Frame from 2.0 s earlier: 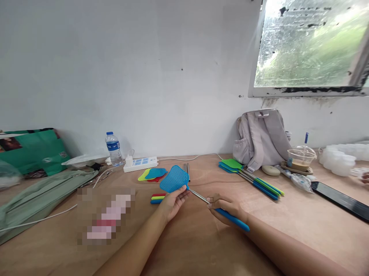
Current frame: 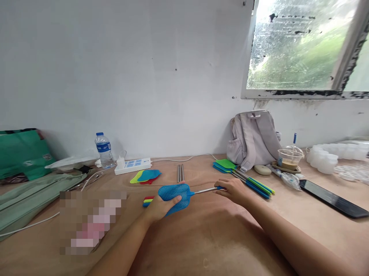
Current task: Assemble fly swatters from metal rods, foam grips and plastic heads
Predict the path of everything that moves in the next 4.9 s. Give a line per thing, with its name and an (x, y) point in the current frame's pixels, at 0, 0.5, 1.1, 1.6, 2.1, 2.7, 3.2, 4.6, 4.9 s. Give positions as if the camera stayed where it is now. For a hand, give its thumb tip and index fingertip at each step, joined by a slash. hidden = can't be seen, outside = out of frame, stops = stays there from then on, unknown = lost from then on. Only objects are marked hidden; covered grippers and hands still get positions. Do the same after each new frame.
blue fly swatter: (199, 192) (200, 194) (199, 194) (192, 183) (175, 196) (202, 184) (204, 174) (196, 195) (197, 196)
left hand: (179, 198)/(178, 187) (183, 201)/(180, 183) (185, 199)/(188, 191) unknown
right hand: (214, 191)/(215, 189) (213, 193)/(216, 190) (212, 196)/(216, 191) (208, 189)/(206, 188) (192, 220)/(195, 218) (194, 215)/(206, 210) (196, 205)/(204, 205) (212, 196)/(211, 191) (215, 194)/(215, 191)

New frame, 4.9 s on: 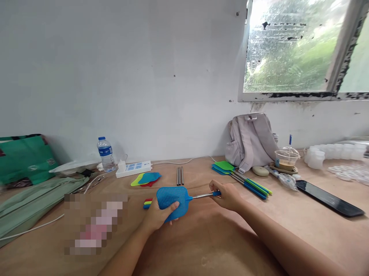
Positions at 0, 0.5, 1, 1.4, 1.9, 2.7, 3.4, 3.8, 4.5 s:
blue fly swatter: (195, 198) (187, 194) (239, 176) stops
blue foam grip: (146, 208) (146, 208) (146, 208) (146, 208) (146, 208) (146, 212) (161, 214) (169, 213) (180, 214)
metal rod: (183, 176) (183, 176) (183, 176) (183, 176) (183, 176) (184, 182) (194, 203) (202, 206) (207, 208)
left hand: (181, 202)/(173, 199) (161, 191)/(161, 189) (140, 185)/(142, 189) (152, 198)/(157, 198) (153, 202)/(160, 201) (155, 211)/(160, 210) (177, 214)/(177, 216) (180, 215)/(180, 217) (192, 216)/(196, 216)
right hand: (213, 195)/(213, 192) (211, 199)/(209, 195) (248, 177)/(246, 176) (221, 184)/(217, 183) (187, 192)/(183, 185) (190, 195)/(187, 196) (192, 215)/(188, 217) (190, 212)/(189, 212) (193, 224)/(188, 213)

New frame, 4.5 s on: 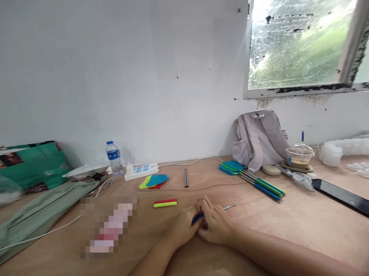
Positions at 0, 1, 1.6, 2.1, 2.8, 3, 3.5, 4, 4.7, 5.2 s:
blue foam grip: (196, 219) (191, 213) (206, 203) (221, 205) (236, 187) (237, 188) (237, 198) (236, 201) (239, 201) (243, 202)
metal rod: (219, 211) (211, 210) (223, 194) (215, 186) (220, 176) (221, 177) (214, 191) (213, 194) (216, 204) (215, 207)
blue plastic swatter head: (157, 180) (157, 180) (160, 179) (161, 177) (163, 174) (184, 188) (186, 205) (186, 209) (187, 214) (188, 216)
left hand: (203, 219)/(207, 219) (196, 214)/(197, 214) (162, 183)/(163, 184) unknown
right hand: (205, 227)/(199, 216) (204, 214)/(203, 209) (217, 202)/(209, 200) (221, 198)/(214, 198) (229, 187)/(226, 181) (231, 187)/(226, 181) (224, 195)/(215, 189) (223, 198)/(214, 190) (226, 203)/(218, 201) (222, 208)/(214, 206)

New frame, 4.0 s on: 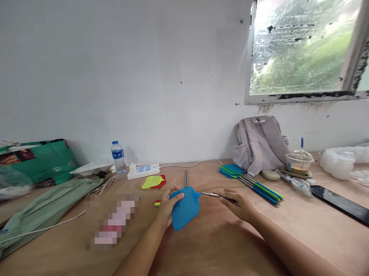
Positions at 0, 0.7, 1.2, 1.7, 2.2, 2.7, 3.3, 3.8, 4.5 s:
blue foam grip: (232, 201) (235, 202) (239, 203) (238, 204) (243, 186) (257, 188) hidden hidden hidden
metal rod: (211, 195) (214, 204) (213, 207) (210, 208) (227, 175) (246, 181) (244, 182) (239, 184) hidden
blue plastic swatter head: (185, 208) (186, 212) (186, 214) (182, 212) (206, 163) (231, 168) (229, 170) (222, 175) (227, 171)
left hand: (185, 194)/(178, 190) (190, 198)/(182, 194) (191, 201)/(182, 197) (187, 199)/(180, 195) (164, 185)/(163, 187) (157, 191)/(158, 192) (156, 193)/(157, 194) (155, 193)/(156, 195) (161, 197)/(164, 194)
right hand: (220, 199)/(212, 191) (223, 204)/(216, 202) (219, 208)/(212, 207) (217, 210)/(208, 206) (237, 185)/(235, 182) (254, 189)/(250, 184) (249, 187)/(244, 180) (242, 188)/(240, 181) (248, 186)/(241, 179)

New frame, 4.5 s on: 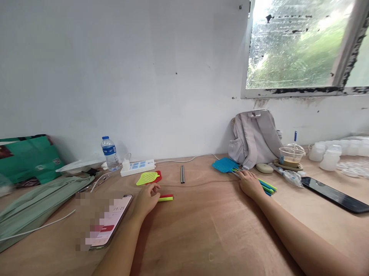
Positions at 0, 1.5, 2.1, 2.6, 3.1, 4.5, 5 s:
yellow-green foam grip: (164, 199) (166, 201) (170, 207) (182, 211) (182, 205) (189, 210) (191, 209)
metal rod: (184, 174) (187, 178) (204, 194) (209, 204) (208, 199) (213, 200) (218, 201)
left hand: (156, 194)/(160, 190) (162, 205)/(167, 202) (173, 208)/(174, 209) (188, 209)/(188, 210) (189, 206)/(189, 207) (156, 183)/(158, 180) (148, 185)/(149, 180)
right hand: (243, 180)/(236, 173) (191, 188)/(185, 190) (200, 205)/(196, 206) (202, 209)/(198, 208) (199, 205)/(196, 204) (192, 215)/(188, 208) (193, 210)/(188, 209)

